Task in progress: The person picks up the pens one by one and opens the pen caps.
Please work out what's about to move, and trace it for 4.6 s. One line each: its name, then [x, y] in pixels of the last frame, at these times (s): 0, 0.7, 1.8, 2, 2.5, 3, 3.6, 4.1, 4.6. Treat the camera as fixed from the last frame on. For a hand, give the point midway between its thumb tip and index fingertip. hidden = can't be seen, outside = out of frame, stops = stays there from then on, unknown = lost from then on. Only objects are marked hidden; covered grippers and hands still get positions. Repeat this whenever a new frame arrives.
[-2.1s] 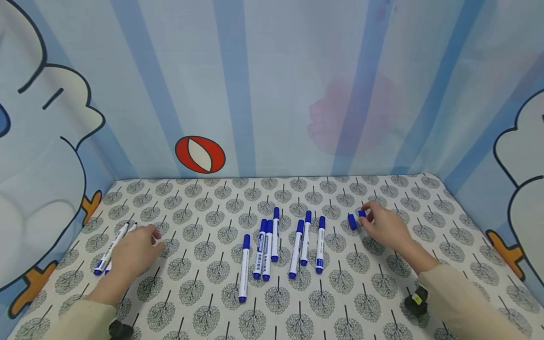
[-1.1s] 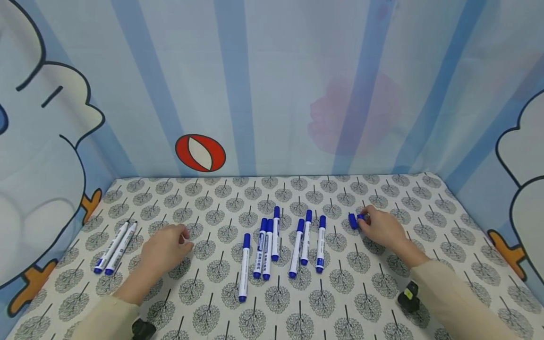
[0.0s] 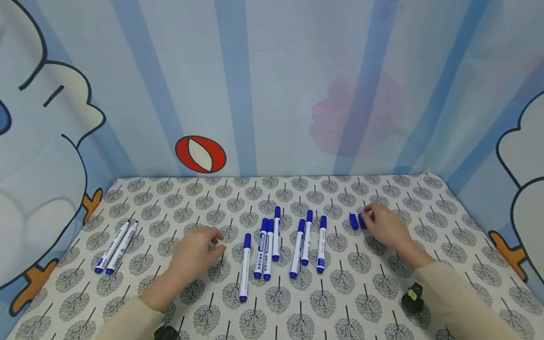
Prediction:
white and blue marker pen: [246, 268] [246, 268] [245, 268] [244, 267] [239, 258] [235, 254] [232, 242] [238, 237] [252, 234]
blue marker cap: [247, 241] [247, 241] [247, 240] [248, 240] [250, 237] [250, 235] [250, 228] [259, 226] [273, 227]
left hand: [227, 239] [239, 242] [251, 255] [247, 254] [240, 253] [236, 251] [233, 240] [238, 236] [248, 232]
right hand: [356, 209] [352, 204] [330, 208] [327, 211] [325, 214] [324, 216] [319, 218] [311, 221] [302, 224]

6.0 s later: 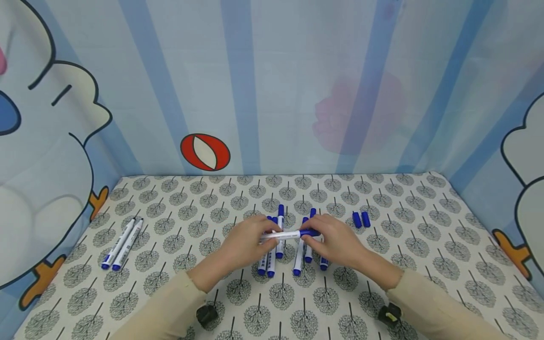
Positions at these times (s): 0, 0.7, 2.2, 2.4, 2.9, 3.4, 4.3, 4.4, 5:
white and blue marker pen: [281, 235] [278, 238] [237, 229] [231, 228] [220, 227] [203, 227] [172, 229] [168, 229] [153, 234]
blue marker cap: [309, 232] [313, 238] [330, 230] [331, 230] [333, 224] [335, 223] stops
left hand: [278, 233] [269, 234] [235, 229] [230, 228] [219, 228] [204, 227] [178, 230] [175, 230] [158, 237]
right hand: [298, 230] [305, 234] [321, 226] [321, 226] [324, 221] [325, 219] [327, 219] stops

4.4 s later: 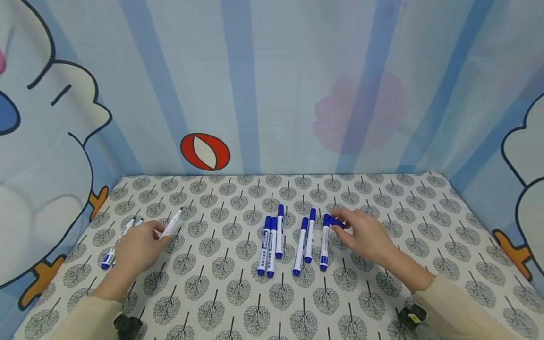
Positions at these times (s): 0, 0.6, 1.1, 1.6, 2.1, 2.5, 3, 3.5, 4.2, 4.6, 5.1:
white and blue marker pen: [167, 230] [153, 234] [144, 237] [143, 239] stops
blue marker cap: [337, 222] [338, 221] [338, 222] [338, 223] [338, 223] [337, 224] [339, 223] [347, 217] [362, 207] [371, 206] [377, 211]
left hand: [175, 230] [158, 236] [148, 243] [147, 244] [146, 242] [146, 240] [157, 229] [176, 226] [203, 228] [216, 231] [226, 232]
right hand: [327, 219] [329, 218] [330, 219] [330, 220] [329, 221] [329, 221] [331, 219] [337, 214] [354, 207] [361, 206] [368, 209]

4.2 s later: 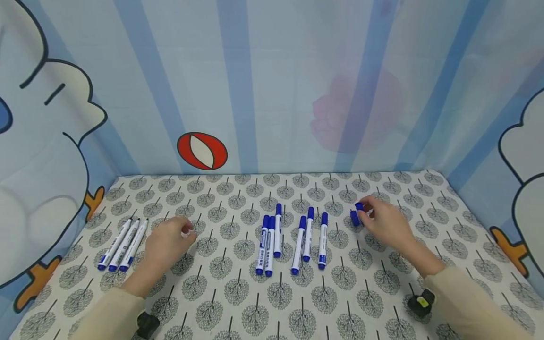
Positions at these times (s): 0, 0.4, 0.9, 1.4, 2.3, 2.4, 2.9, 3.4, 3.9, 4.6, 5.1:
blue marker cap: [360, 206] [368, 205] [375, 209] [374, 213] [372, 216] stops
white marker pen with blue label: [263, 246] [263, 246] [263, 246] [263, 246] [263, 246] [263, 246] [263, 246] [263, 246] [262, 246] [258, 243] [251, 235]
left hand: [200, 227] [214, 231] [224, 232] [235, 231] [250, 232] [250, 232] [259, 234] [265, 234] [264, 238] [259, 238] [252, 231]
right hand: [352, 205] [359, 204] [366, 207] [365, 209] [363, 209] [364, 208] [365, 205] [359, 199] [345, 200] [334, 203] [332, 204]

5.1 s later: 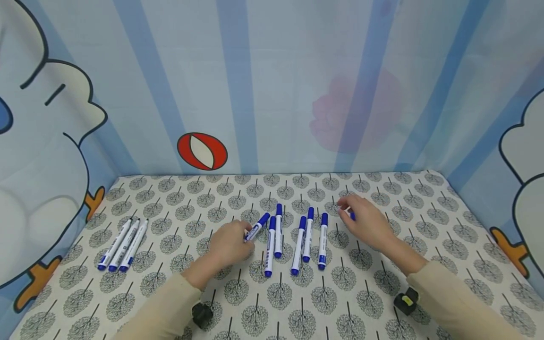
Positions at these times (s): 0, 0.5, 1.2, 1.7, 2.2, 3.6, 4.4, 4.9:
white marker pen with blue label: [251, 235] [252, 227] [267, 225] [279, 229] [280, 231] [280, 239] [257, 236] [255, 232]
blue marker cap: [264, 219] [270, 213] [289, 220] [302, 227] [305, 229] [306, 237] [328, 232] [327, 227]
left hand: [252, 232] [253, 225] [263, 223] [272, 226] [274, 227] [275, 235] [255, 232] [250, 229]
right hand: [332, 204] [324, 207] [306, 214] [298, 220] [295, 228] [294, 234] [314, 230] [315, 224]

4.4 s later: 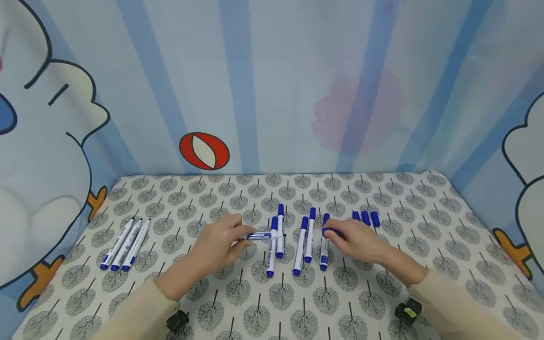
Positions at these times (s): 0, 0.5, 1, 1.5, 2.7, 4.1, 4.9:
white marker pen with blue label: [259, 236] [257, 232] [251, 235] [243, 233] [202, 225] [159, 227] [151, 239]
left hand: [257, 233] [252, 229] [248, 233] [240, 233] [206, 226] [168, 229] [157, 243]

